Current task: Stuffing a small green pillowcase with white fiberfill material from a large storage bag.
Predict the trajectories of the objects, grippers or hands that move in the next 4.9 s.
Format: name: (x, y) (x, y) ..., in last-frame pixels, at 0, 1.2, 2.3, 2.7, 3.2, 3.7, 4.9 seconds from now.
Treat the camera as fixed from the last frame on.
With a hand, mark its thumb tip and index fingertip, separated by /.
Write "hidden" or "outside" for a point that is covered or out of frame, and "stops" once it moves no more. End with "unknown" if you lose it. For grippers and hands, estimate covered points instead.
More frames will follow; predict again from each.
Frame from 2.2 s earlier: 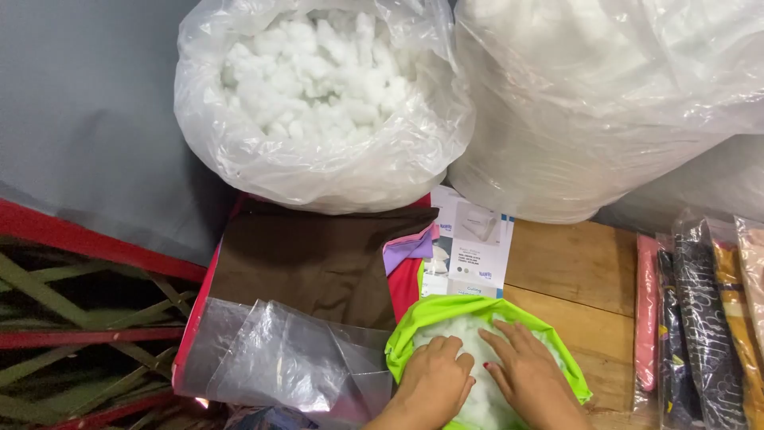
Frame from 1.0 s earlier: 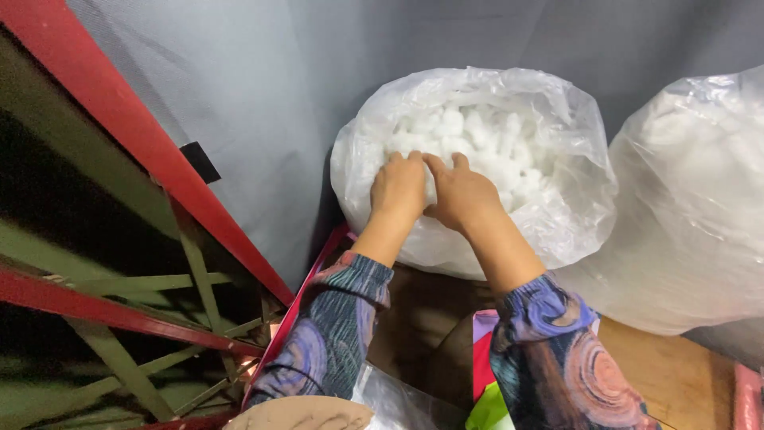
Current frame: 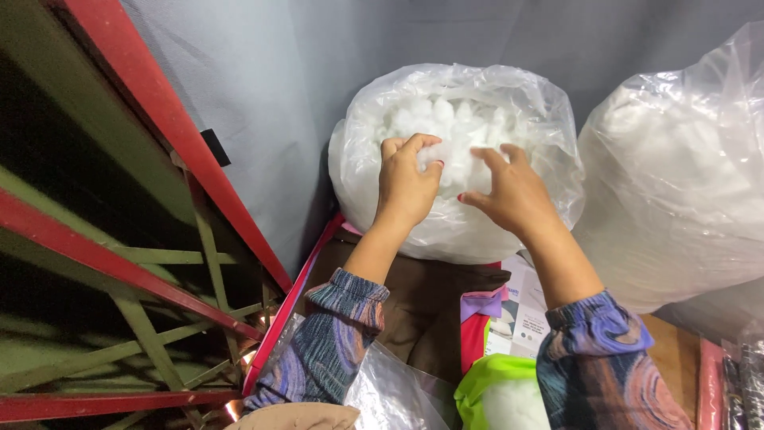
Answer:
clump of white fiberfill: (451, 165) (566, 384) outside (559, 423) (515, 406) outside (547, 419)
left hand: (440, 170)/(440, 148) (569, 382)/(566, 346) outside/(556, 419) (519, 416)/(523, 393) (524, 425)/(529, 396) outside/(549, 395) (533, 416)/(544, 392)
right hand: (463, 200)/(475, 155) (568, 399)/(571, 384) outside/(587, 429) outside outside/(586, 421) outside outside/(572, 428)

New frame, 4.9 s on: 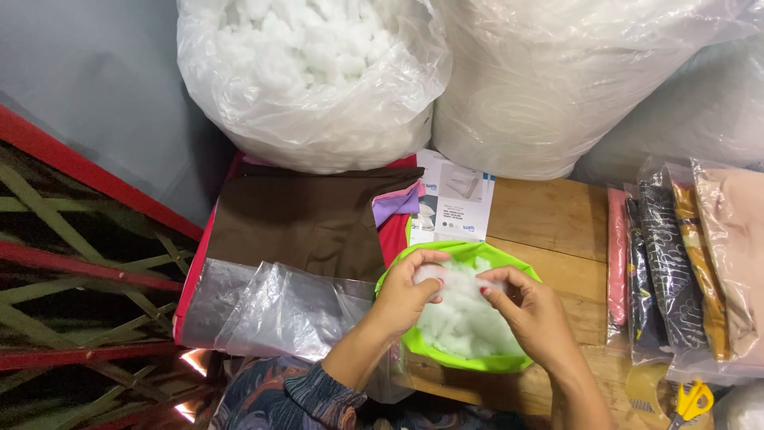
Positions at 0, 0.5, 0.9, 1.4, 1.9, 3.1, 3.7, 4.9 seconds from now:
clump of white fiberfill: (454, 283) (413, 260) (436, 277) (470, 281) hidden hidden hidden hidden
left hand: (439, 283)/(449, 260) (420, 257)/(421, 240) (438, 285)/(443, 252) (455, 281)/(449, 263) (465, 330)/(469, 302) (464, 327)/(448, 319) (468, 298)/(456, 282) outside
right hand: (483, 290)/(478, 285) (507, 282)/(507, 267) (499, 280)/(495, 266) (487, 289)/(486, 283) (491, 310)/(490, 280) (460, 295)/(452, 269) (472, 300)/(465, 259) outside

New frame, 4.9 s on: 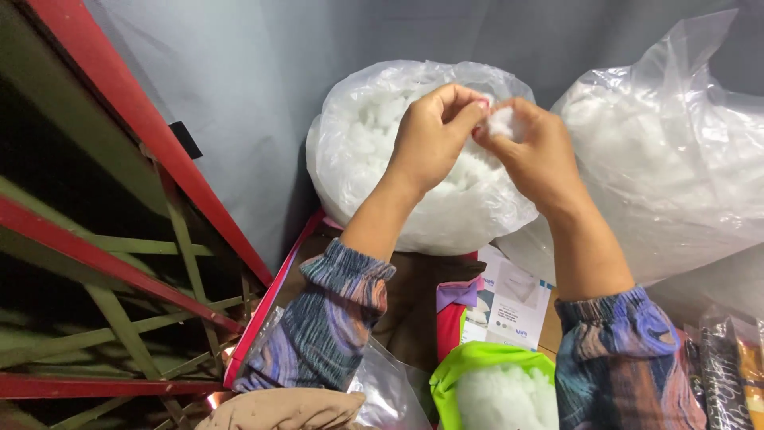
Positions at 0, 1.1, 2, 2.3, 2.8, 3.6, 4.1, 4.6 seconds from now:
clump of white fiberfill: (499, 122) (521, 398) (507, 385) (480, 370) (511, 409) outside (512, 405) (519, 412)
left hand: (488, 107)/(491, 108) (528, 397)/(521, 372) (504, 382)/(502, 358) (483, 370)/(481, 342) (514, 407)/(515, 385) (543, 426)/(533, 405) (506, 392)/(491, 386) (507, 418)/(517, 382)
right hand: (479, 136)/(482, 120) (538, 426)/(540, 380) (585, 421)/(582, 412) (559, 414)/(564, 388) outside/(543, 419) outside/(565, 427) outside outside

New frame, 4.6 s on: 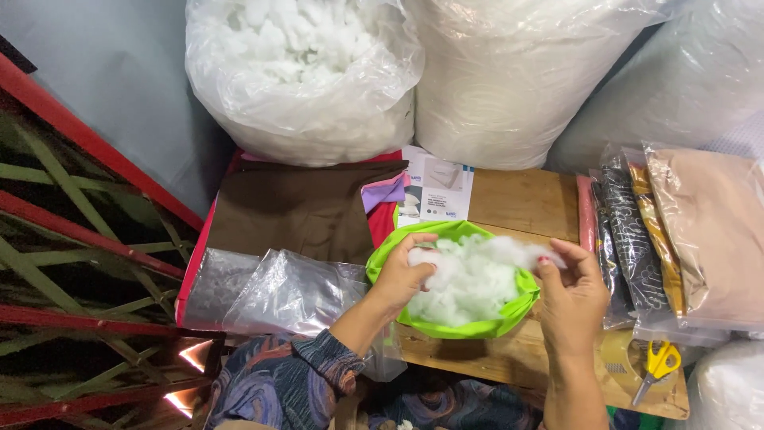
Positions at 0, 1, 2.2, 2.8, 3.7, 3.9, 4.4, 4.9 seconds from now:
clump of white fiberfill: (439, 262) (424, 262) (408, 246) (427, 264) (400, 238) (396, 235) (411, 248) (430, 250)
left hand: (431, 271)/(437, 240) (441, 271)/(443, 263) (411, 245)/(412, 236) (426, 262)/(429, 248) (413, 245)/(408, 226) (408, 240)/(403, 220) (425, 258)/(422, 235) (438, 266)/(439, 240)
right hand: (542, 260)/(553, 243) (489, 263)/(491, 252) (476, 258)/(464, 255) (458, 247)/(451, 237) (468, 243)/(466, 235) (446, 255)/(442, 248) (469, 240)/(459, 233) (490, 256)/(489, 225)

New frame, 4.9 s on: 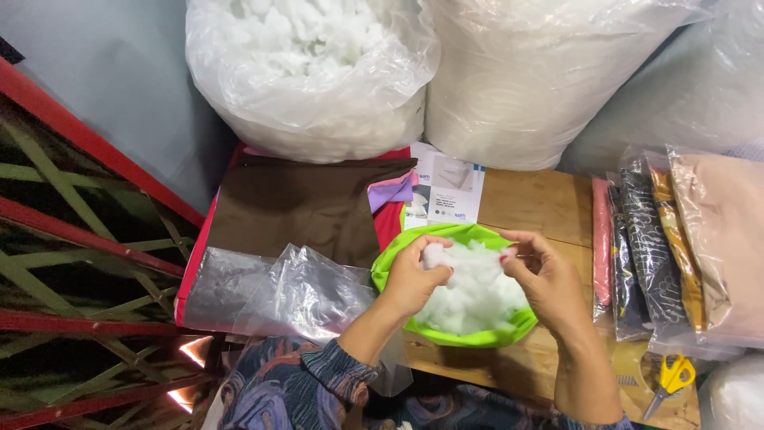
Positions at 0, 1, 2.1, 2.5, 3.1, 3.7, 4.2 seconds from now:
clump of white fiberfill: (439, 257) (405, 237) (418, 254) (418, 257) (432, 268) (454, 278) (432, 267)
left hand: (448, 273)/(450, 246) (418, 251)/(417, 224) (434, 252)/(432, 248) (429, 249)/(432, 241) (429, 265)/(440, 250) (455, 271)/(457, 271) (430, 282)/(437, 243)
right hand: (503, 265)/(503, 233) (476, 247)/(469, 245) (489, 298)/(488, 296) (480, 310)/(467, 303) (443, 302)/(454, 276) (458, 290)/(445, 260) (513, 256)/(509, 242)

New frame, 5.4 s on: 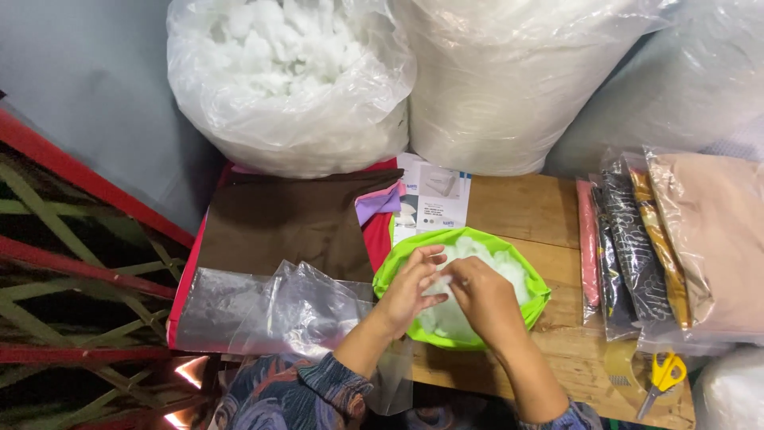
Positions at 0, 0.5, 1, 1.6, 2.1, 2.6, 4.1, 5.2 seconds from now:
clump of white fiberfill: hidden hidden hidden hidden hidden hidden outside (303, 1)
left hand: (433, 268)/(444, 251) (454, 293)/(445, 259) (445, 334)/(445, 276) (441, 328)/(437, 275) (448, 307)/(441, 270) (423, 257)/(428, 220) outside (288, 12)/outside
right hand: (452, 285)/(446, 278) (455, 287)/(458, 262) (448, 309)/(458, 246) (460, 323)/(445, 270) (447, 304)/(445, 264) (440, 252)/(422, 208) (281, 27)/outside outside

